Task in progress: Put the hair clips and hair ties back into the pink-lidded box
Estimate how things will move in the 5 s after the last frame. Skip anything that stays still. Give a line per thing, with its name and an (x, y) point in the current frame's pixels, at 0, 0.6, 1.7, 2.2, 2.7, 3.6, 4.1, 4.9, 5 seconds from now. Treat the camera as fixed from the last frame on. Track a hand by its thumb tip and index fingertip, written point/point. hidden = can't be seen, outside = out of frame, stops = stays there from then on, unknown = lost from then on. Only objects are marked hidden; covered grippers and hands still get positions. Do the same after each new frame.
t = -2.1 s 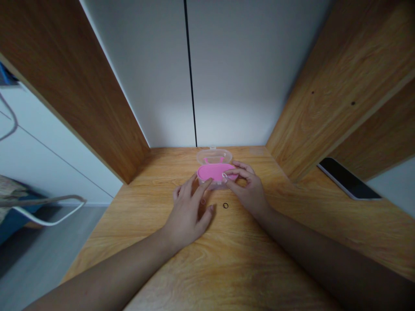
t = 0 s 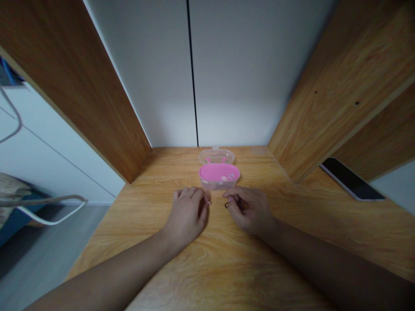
small light pink hair tie: (209, 203) (215, 200) (212, 197) (208, 193) (209, 193) (215, 202) stops
small light pink hair tie: hidden (217, 200) (223, 194) (221, 188) (221, 190) (217, 201) stops
left hand: (205, 203)/(208, 204) (214, 205)/(211, 204) (206, 199)/(206, 204) (205, 195)/(202, 198) (206, 196)/(203, 198) (215, 205)/(211, 206) stops
right hand: (231, 200)/(224, 199) (220, 204)/(217, 204) (224, 196)/(223, 197) (225, 190)/(224, 194) (224, 191)/(222, 195) (218, 201)/(220, 206) (218, 201)/(217, 197) (217, 206)/(215, 201) (218, 205)/(215, 201)

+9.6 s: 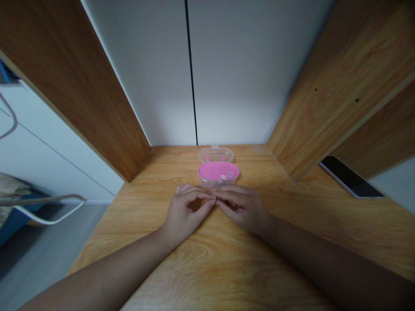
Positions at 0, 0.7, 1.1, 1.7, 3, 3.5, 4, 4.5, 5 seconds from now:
small light pink hair tie: (213, 198) (214, 199) (215, 204) (221, 196) (226, 171) stops
small light pink hair tie: (215, 198) (215, 199) (216, 204) (222, 196) (227, 171) stops
left hand: (214, 202)/(214, 201) (215, 204)/(214, 204) (216, 207)/(216, 208) (209, 201)/(214, 197) (209, 204)/(214, 183) (209, 204)/(214, 183) (209, 205)/(214, 183) (208, 205)/(214, 183) (209, 206)/(216, 186)
right hand: (218, 202)/(210, 196) (218, 202)/(212, 196) (219, 207)/(213, 201) (223, 198)/(222, 195) (231, 172)/(233, 170) (237, 172)/(231, 172) (240, 174)/(232, 182) (239, 174)/(230, 181) (244, 172)/(233, 176)

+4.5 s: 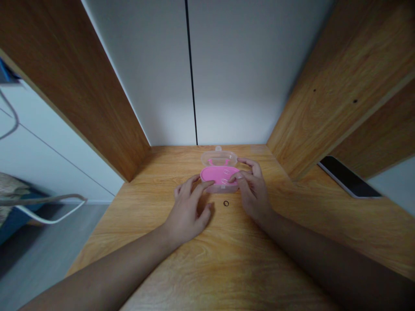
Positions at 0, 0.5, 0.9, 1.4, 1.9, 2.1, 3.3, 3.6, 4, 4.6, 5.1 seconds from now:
small black hair tie: (226, 204) (226, 204) (226, 204) (221, 208) (216, 201) (214, 198) stops
left hand: (208, 204)/(213, 183) (208, 206)/(215, 186) (224, 233)/(236, 207) (222, 225)/(229, 219) (212, 206)/(216, 209) (209, 202)/(209, 207) (208, 202)/(207, 205) (211, 200)/(210, 199) (212, 202)/(215, 197) (212, 203)/(214, 201) (209, 202)/(210, 203)
right hand: (239, 174)/(229, 181) (244, 172)/(232, 176) (245, 172)/(234, 176) (245, 172)/(233, 176) (227, 191)/(221, 187) (221, 201)/(214, 194) (218, 197)/(214, 196) (218, 197)/(217, 198) (218, 198)/(218, 200) (218, 201)/(217, 201) (220, 201)/(218, 201)

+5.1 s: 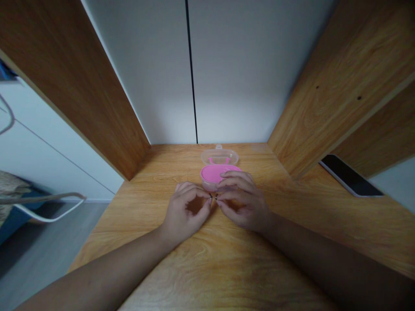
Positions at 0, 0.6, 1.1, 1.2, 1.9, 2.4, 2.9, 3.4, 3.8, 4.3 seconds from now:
small black hair tie: (214, 196) (215, 194) (215, 199) (215, 198) (217, 202) (218, 206) (216, 205) stops
left hand: (210, 201)/(210, 201) (211, 202)/(212, 202) (212, 203)/(215, 203) (212, 203)/(215, 202) (214, 207)/(219, 205) (218, 209)/(218, 202) (216, 209)/(216, 204) (216, 209)/(217, 206) (216, 208)/(216, 209) (216, 208)/(216, 210)
right hand: (221, 199)/(219, 200) (222, 197)/(216, 191) (219, 202)/(214, 199) (219, 201)/(214, 198) (221, 203)/(216, 200) (221, 207)/(217, 204) (219, 209)/(214, 202) stops

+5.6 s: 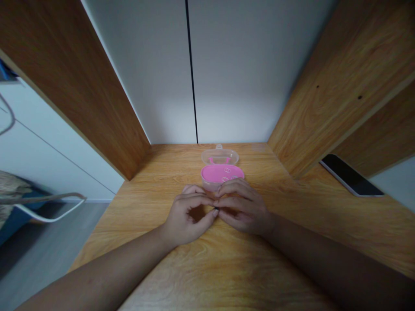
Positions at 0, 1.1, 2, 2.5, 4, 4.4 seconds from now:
small black hair tie: (217, 208) (214, 204) (214, 201) (212, 193) (214, 195) (214, 195)
left hand: (216, 211)/(219, 207) (212, 206)/(215, 209) (212, 201)/(215, 205) (206, 194)/(210, 198) (212, 198)/(214, 201) (211, 198)/(215, 200)
right hand: (219, 209)/(216, 206) (216, 210)/(215, 203) (219, 202)/(216, 201) (221, 195)/(220, 194) (220, 196)/(218, 194) (220, 198)/(217, 195)

